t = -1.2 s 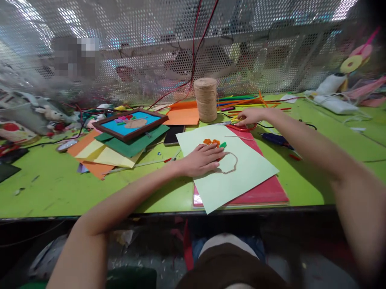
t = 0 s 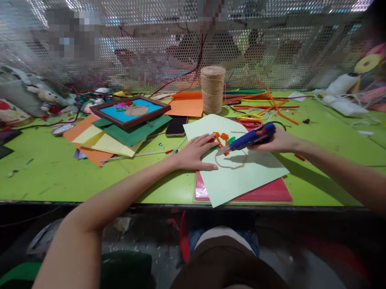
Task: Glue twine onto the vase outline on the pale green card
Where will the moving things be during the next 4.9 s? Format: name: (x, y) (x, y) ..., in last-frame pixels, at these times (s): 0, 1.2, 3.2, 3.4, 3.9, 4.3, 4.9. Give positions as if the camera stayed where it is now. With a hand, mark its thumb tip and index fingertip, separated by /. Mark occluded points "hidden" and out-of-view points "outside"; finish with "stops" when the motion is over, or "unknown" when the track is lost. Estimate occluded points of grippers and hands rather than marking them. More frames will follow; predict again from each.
blue hot glue gun: (255, 136) (246, 138) (288, 136) (282, 143) (292, 142) stops
short piece of twine: (239, 133) (239, 133) (239, 133) (239, 133) (239, 133) (237, 131) (219, 151)
left hand: (218, 170)/(220, 144) (219, 170)/(221, 145) (217, 168)/(229, 146) (218, 169)/(231, 147) (216, 165)/(221, 145) (216, 165)/(222, 146) (214, 167)/(220, 150)
right hand: (248, 150)/(249, 145) (246, 148)/(248, 144) (288, 142)/(286, 135) (292, 148)/(280, 138) (271, 125)/(265, 123) (239, 130)/(239, 134) (224, 150)/(220, 152)

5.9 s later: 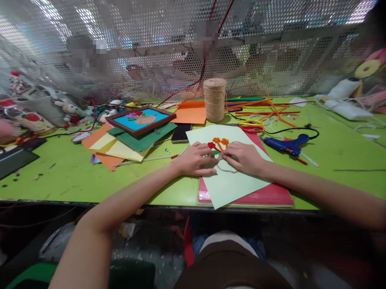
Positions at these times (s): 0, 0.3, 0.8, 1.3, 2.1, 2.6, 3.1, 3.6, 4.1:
short piece of twine: (220, 156) (223, 154) (226, 155) (228, 154) (230, 154) (231, 155) (235, 155) (239, 152) (239, 152)
left hand: (216, 174)/(218, 163) (220, 170)/(219, 163) (219, 173)/(223, 163) (225, 164)/(225, 159) (223, 163)/(228, 158) (225, 164)/(231, 156) (231, 162)/(230, 159) (234, 161)/(236, 156) (235, 163)/(237, 157)
right hand: (223, 157)/(221, 158) (227, 153)/(228, 155) (229, 152)/(234, 155) (233, 149)/(236, 152) (234, 151)/(237, 154) (235, 152)/(238, 154) (237, 152)/(241, 154) (244, 143)/(245, 146) (258, 128)/(251, 125)

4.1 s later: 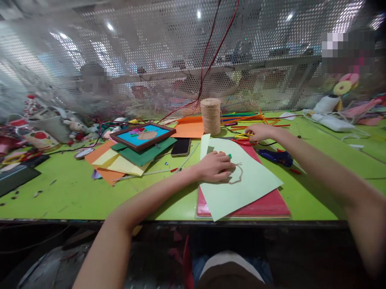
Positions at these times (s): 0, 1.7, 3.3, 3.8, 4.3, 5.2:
red and yellow scissors: (246, 139) (302, 175) (266, 140) (245, 141) stops
long strand of twine: hidden hidden hidden hidden (222, 115) (209, 96)
left hand: (232, 174)/(234, 169) (218, 183)/(226, 165) (214, 181)/(221, 170) (214, 181)/(222, 168) (214, 182)/(222, 168) (217, 180)/(225, 166)
right hand: (252, 141)/(245, 137) (288, 179)/(289, 174) (265, 146)/(272, 146) (244, 137)/(248, 136) (216, 122)/(220, 121) (210, 73)/(219, 86)

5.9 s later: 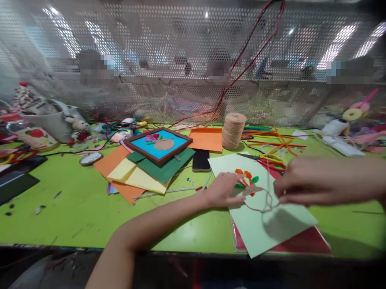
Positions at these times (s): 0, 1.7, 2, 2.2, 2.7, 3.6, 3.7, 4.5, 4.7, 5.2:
spool of jute twine: (233, 131) (233, 131) (236, 127) (243, 128) (239, 132) (248, 154) (249, 160) (255, 166) (256, 165) (233, 117)
long strand of twine: (268, 197) (265, 179) (261, 163) (274, 167) (267, 168) (256, 170) (253, 172) (280, 153) (279, 152) (290, 174)
left hand: (246, 200)/(247, 179) (227, 145)/(220, 132) (235, 145)/(226, 132) (237, 142)/(228, 125) (235, 160)/(223, 136) (242, 167)/(231, 149) (242, 170)/(232, 152) (241, 182)/(242, 159) (241, 181)/(245, 159) (237, 131)/(226, 116)
right hand: (282, 194)/(289, 201) (238, 137)/(237, 142) (251, 140)/(248, 146) (274, 131)/(267, 139) unknown

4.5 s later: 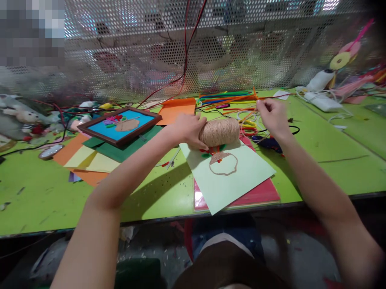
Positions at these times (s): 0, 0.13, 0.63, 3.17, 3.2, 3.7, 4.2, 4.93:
red and yellow scissors: (247, 129) (247, 129) (247, 129) (238, 111) (238, 111) (237, 106) (224, 113) (248, 117)
spool of jute twine: (220, 132) (222, 131) (192, 78) (205, 96) stops
long strand of twine: (250, 115) (251, 114) (257, 135) (239, 162) (239, 162) (233, 153) (215, 145) (239, 146)
left hand: (207, 150)/(210, 128) (209, 149)/(214, 127) (202, 96)/(189, 79) (218, 140)/(218, 141) (218, 140)/(218, 141) (217, 129)/(223, 129) (206, 111)/(208, 121) (246, 74)/(246, 80)
right hand: (257, 97)/(254, 109) (257, 103)/(258, 113) (262, 140)/(276, 142) unknown

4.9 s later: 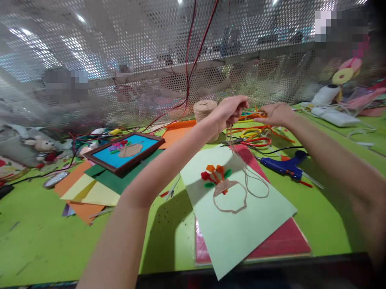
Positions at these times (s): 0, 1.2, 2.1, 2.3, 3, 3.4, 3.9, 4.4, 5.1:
red and yellow scissors: (252, 140) hidden (244, 145) stops
pale green card with flower vase design: (233, 200) (233, 200) (233, 200) (233, 200) (233, 200) (233, 200) (233, 200) (233, 200) (221, 198)
long strand of twine: (246, 173) (190, 193) (181, 197) (183, 197) (182, 196) (183, 196) (182, 195) (195, 198) (188, 197)
left hand: (245, 99)/(245, 105) (195, 172)/(195, 170) (187, 157)/(187, 158) (193, 159)/(195, 160) (189, 160)/(201, 154) (190, 162)/(202, 156) (190, 162)/(202, 155) (204, 170)/(199, 170) (211, 180)/(211, 182)

